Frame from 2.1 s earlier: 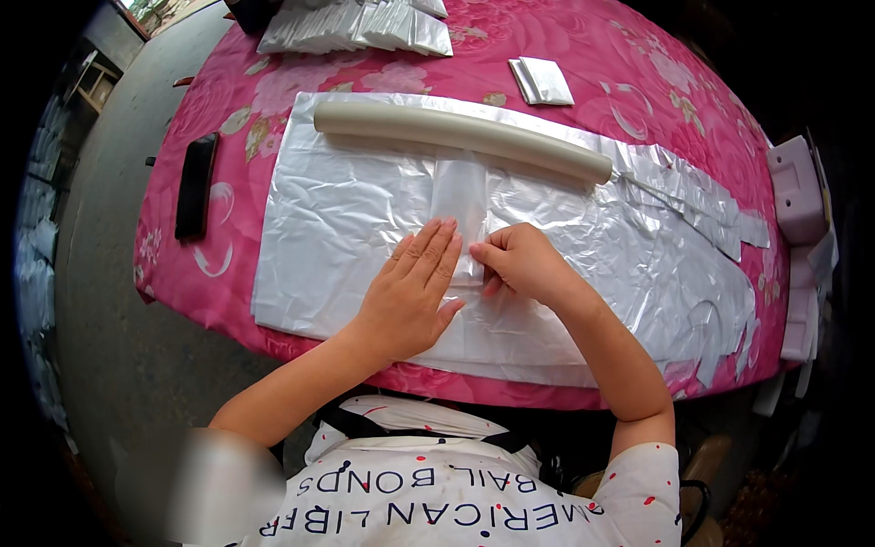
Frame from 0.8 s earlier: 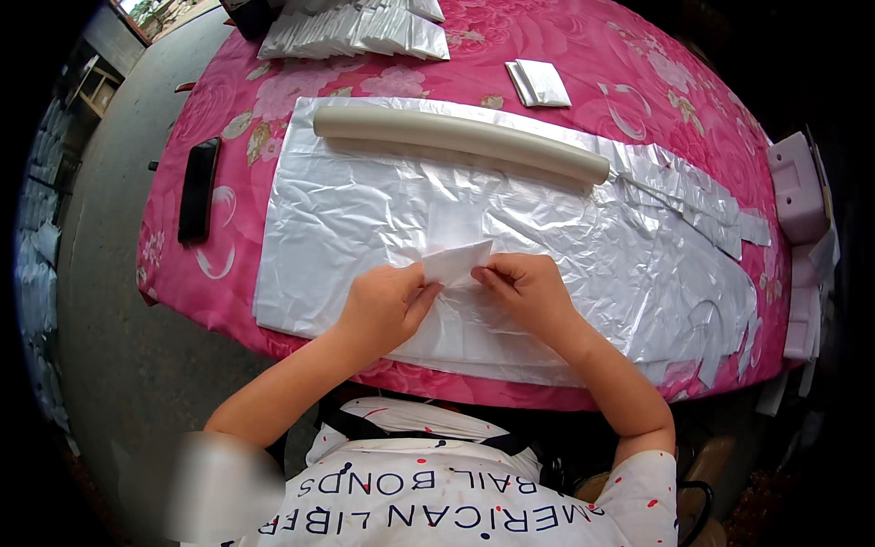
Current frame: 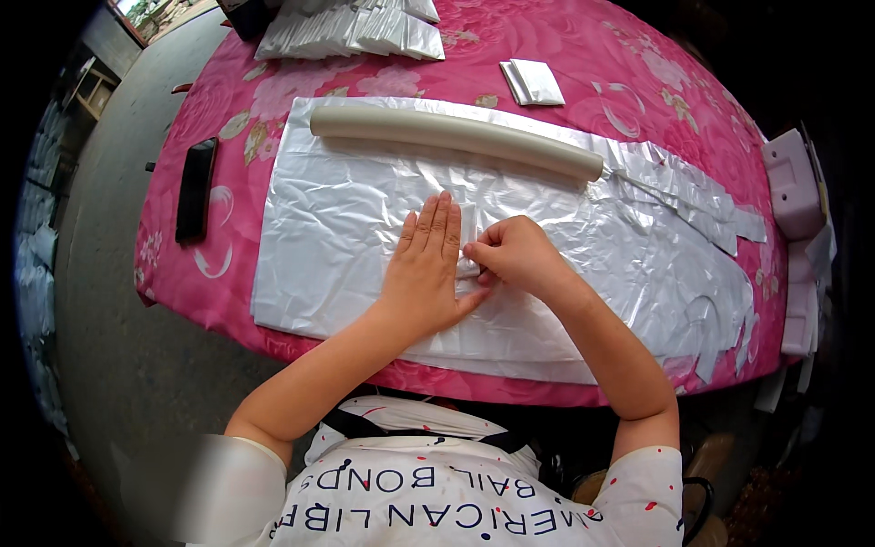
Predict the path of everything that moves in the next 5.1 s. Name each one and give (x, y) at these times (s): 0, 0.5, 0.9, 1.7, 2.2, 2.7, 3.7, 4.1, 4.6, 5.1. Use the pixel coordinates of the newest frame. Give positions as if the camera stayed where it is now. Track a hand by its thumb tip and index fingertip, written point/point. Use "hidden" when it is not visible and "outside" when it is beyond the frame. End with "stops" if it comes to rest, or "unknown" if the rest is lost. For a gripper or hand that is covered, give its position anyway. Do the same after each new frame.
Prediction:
cream plastic tube: (459, 133) (459, 133) (459, 133) (459, 133) (459, 153) (545, 270) (586, 281) (575, 288) (580, 288) (589, 289)
translucent white plastic bag: (463, 242) (449, 240) (345, 350) (541, 82) (549, 81) stops
translucent white plastic bag: (376, 219) (376, 219) (376, 219) (376, 219) (376, 219) (376, 219) (614, 284) (463, 252) (447, 241) (480, 236)
left hand: (485, 290)/(453, 206) (419, 324)/(407, 263) (346, 391)/(358, 387) (370, 391)/(370, 367) (393, 365)/(399, 335) (544, 365)/(558, 295) (587, 334)/(585, 300) (343, 254)/(350, 248) (278, 224)/(286, 211) (554, 305)/(570, 250)
right hand: (467, 251)/(478, 263) (465, 252)/(470, 216) (331, 359)/(320, 305) (559, 81)/(563, 85) (544, 219)/(550, 177) (629, 294)/(633, 262) (567, 368)/(575, 361) (548, 407)/(576, 393) (549, 407)/(560, 400) (549, 412)/(559, 403)

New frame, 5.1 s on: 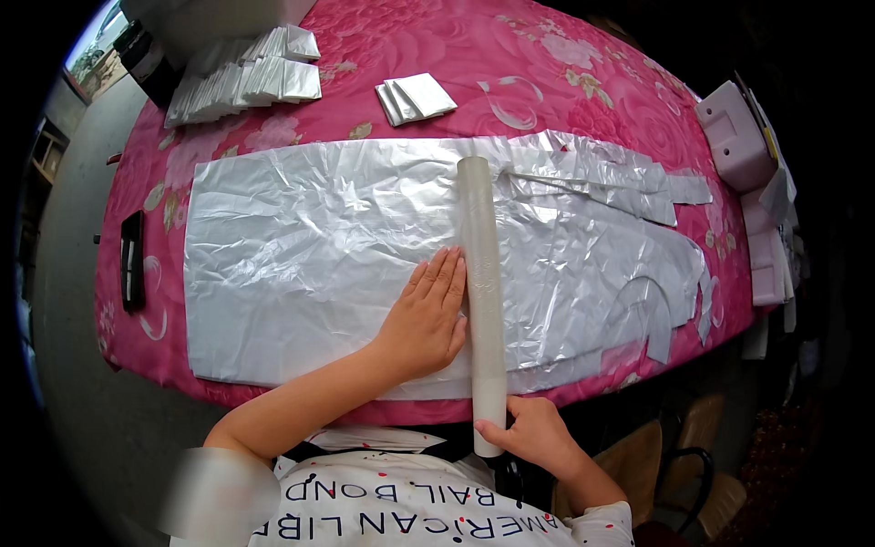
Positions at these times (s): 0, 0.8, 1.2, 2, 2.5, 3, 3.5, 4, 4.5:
cream plastic tube: (485, 301) (481, 304) (481, 304) (481, 304) (481, 304) (462, 322) (191, 353) (190, 308) (139, 315)
translucent white plastic bag: (369, 267) (395, 236) (388, 181) (382, 248) (381, 249) (376, 256) (321, 227) (251, 225) (254, 214)
left hand: (458, 321)/(463, 263) (458, 322)/(454, 264) (465, 320)/(456, 265) (340, 300)/(288, 238) (345, 302)/(299, 238) (334, 303)/(290, 240) (221, 335)/(186, 290) (230, 412)/(189, 370) (221, 455)/(255, 399)
right hand: (476, 427)/(492, 414) (564, 127)/(554, 116) (244, 195)/(267, 127) (501, 196)/(524, 142) (633, 163)/(667, 149) (472, 345)/(466, 276) (269, 368)/(241, 330) (193, 325)/(177, 294) (171, 269)/(189, 232)

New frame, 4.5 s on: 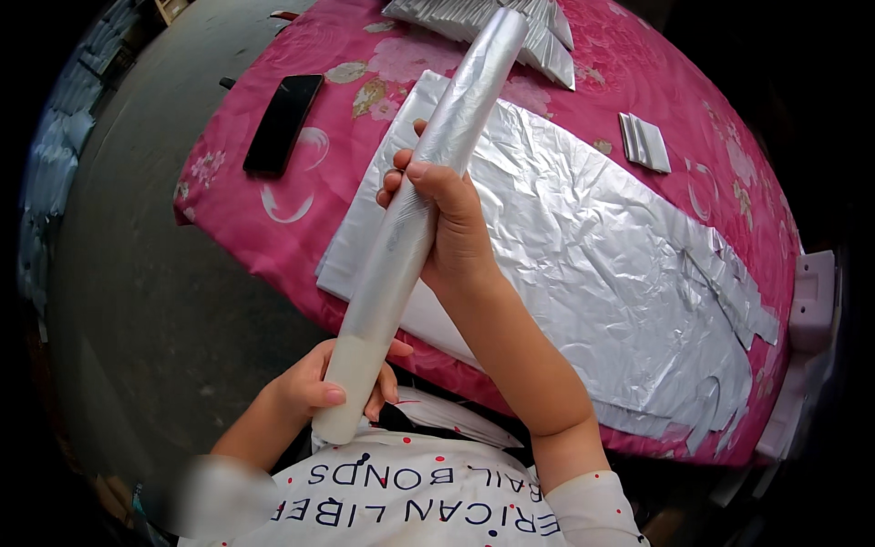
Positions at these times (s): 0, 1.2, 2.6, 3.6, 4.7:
cream plastic tube: (414, 212) (456, 283) (393, 379) (541, 288) (572, 241)
translucent white plastic bag: (444, 150) (477, 242) (599, 267) (557, 245) (534, 283)
left hand: (350, 402)/(403, 346) (387, 349)/(400, 374) (327, 425)/(343, 415) (484, 404)/(519, 339) (479, 412)/(522, 378)
right hand: (410, 168)/(414, 135) (565, 219)/(559, 201) (681, 220)/(676, 226) (610, 222)/(622, 198) (588, 261)/(582, 233)

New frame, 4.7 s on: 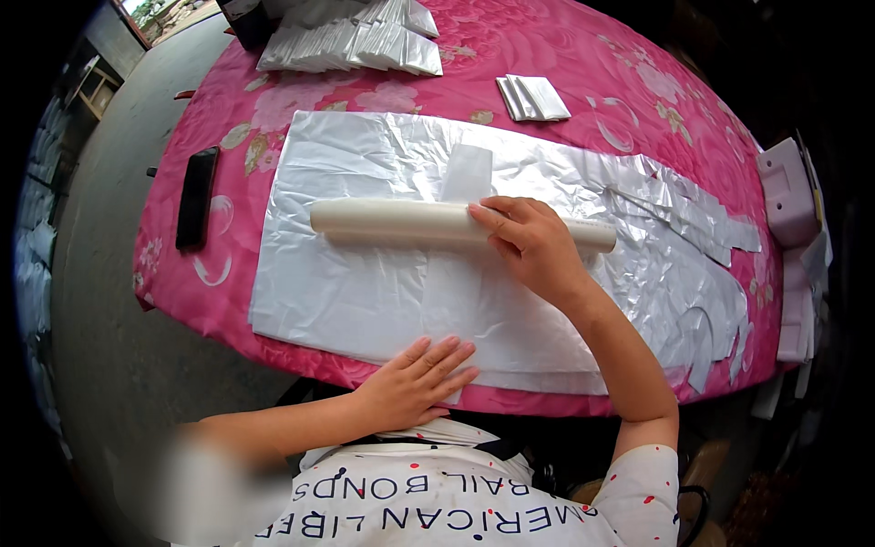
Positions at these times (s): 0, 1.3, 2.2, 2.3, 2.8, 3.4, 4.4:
cream plastic tube: (462, 222) (463, 152) stops
translucent white plastic bag: (458, 273) (466, 287) (461, 230) (461, 229) (456, 282) (453, 251) (452, 251)
left hand: (443, 413)/(472, 370) (434, 310)/(447, 276) (447, 300)/(453, 247) (437, 284)/(453, 243) (425, 324)/(451, 298) (435, 271)/(406, 212) (439, 311)/(415, 235)
right hand: (495, 235)/(475, 210) (479, 296)/(473, 287) (473, 283)/(465, 237) (482, 276)/(461, 234) (479, 313)/(461, 297) (472, 257)/(482, 272) (481, 265)/(491, 243)

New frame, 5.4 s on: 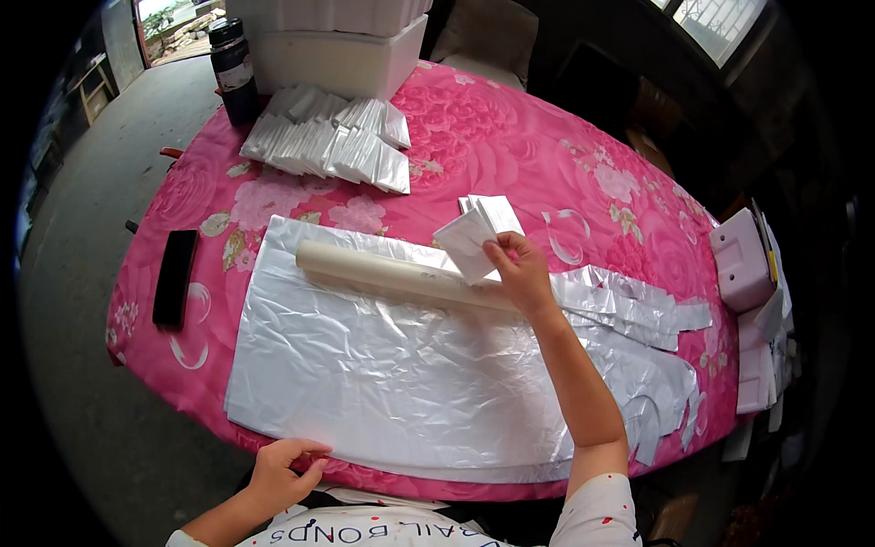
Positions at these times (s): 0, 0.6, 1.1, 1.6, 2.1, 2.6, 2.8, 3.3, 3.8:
cream plastic tube: (417, 282) (411, 287) (473, 392) (515, 396) (525, 401) (532, 404) (527, 401) (517, 401) (520, 406)
translucent white plastic bag: (466, 245) (512, 216) stops
translucent white plastic bag: (410, 362) (410, 362) (410, 362) (410, 362) (557, 383) (534, 385) (503, 390) (398, 352) (412, 351)
left hand: (325, 466)/(326, 453) (353, 466)/(357, 446) (482, 460)/(494, 396) (521, 467)/(534, 413) (528, 474)/(543, 425) (540, 465)/(545, 423) (502, 433)/(500, 426) (287, 334)/(295, 318) (500, 414)/(513, 371)
right hand: (482, 249)/(483, 247) (487, 317)/(492, 285) (536, 417)/(548, 380) (650, 392)/(663, 378) (662, 390)/(663, 390) (569, 436)/(574, 433) (485, 486)/(494, 475) (492, 502)/(512, 495) (503, 498)/(511, 493)

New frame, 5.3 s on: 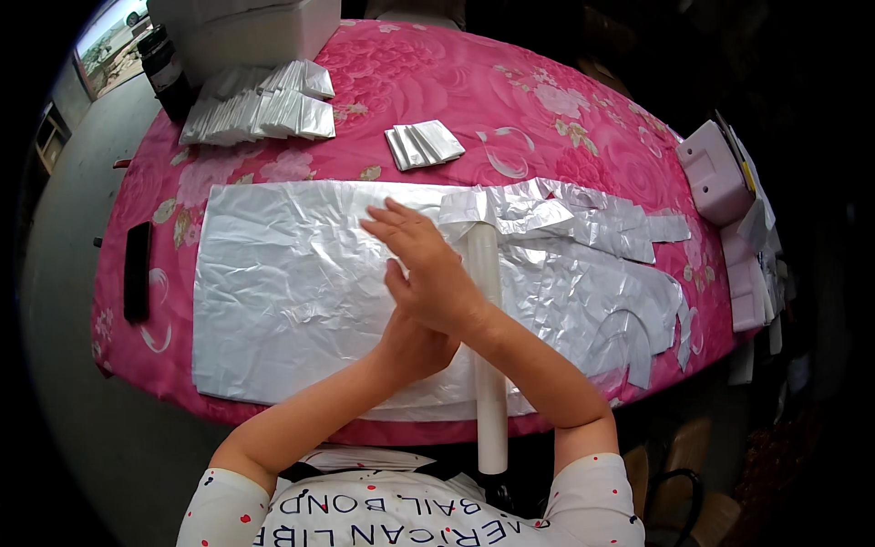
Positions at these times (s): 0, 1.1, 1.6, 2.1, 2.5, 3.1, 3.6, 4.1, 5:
cream plastic tube: (488, 361) (474, 338) (287, 333) (227, 317) (218, 326) (297, 310) (300, 405) (303, 408) (361, 447)
translucent white plastic bag: (369, 280) (367, 294) (314, 267) (261, 243) (267, 238) (342, 224) (336, 349) (337, 350) (417, 306)
left hand: (459, 325)/(460, 273) (414, 278)/(418, 228) (204, 358)/(191, 319) (252, 440)/(214, 397) (244, 472)/(258, 427) (265, 399)/(301, 387) (270, 451)/(302, 460) (279, 463)/(307, 458) (274, 468)/(284, 436)
right hand: (401, 269)/(372, 225) (449, 374)/(440, 314) (301, 361)/(278, 324) (203, 324)/(189, 291) (201, 293)/(212, 254) (255, 331)/(273, 292) (416, 226)/(420, 215) (374, 264)/(376, 266) (482, 217)/(481, 221)

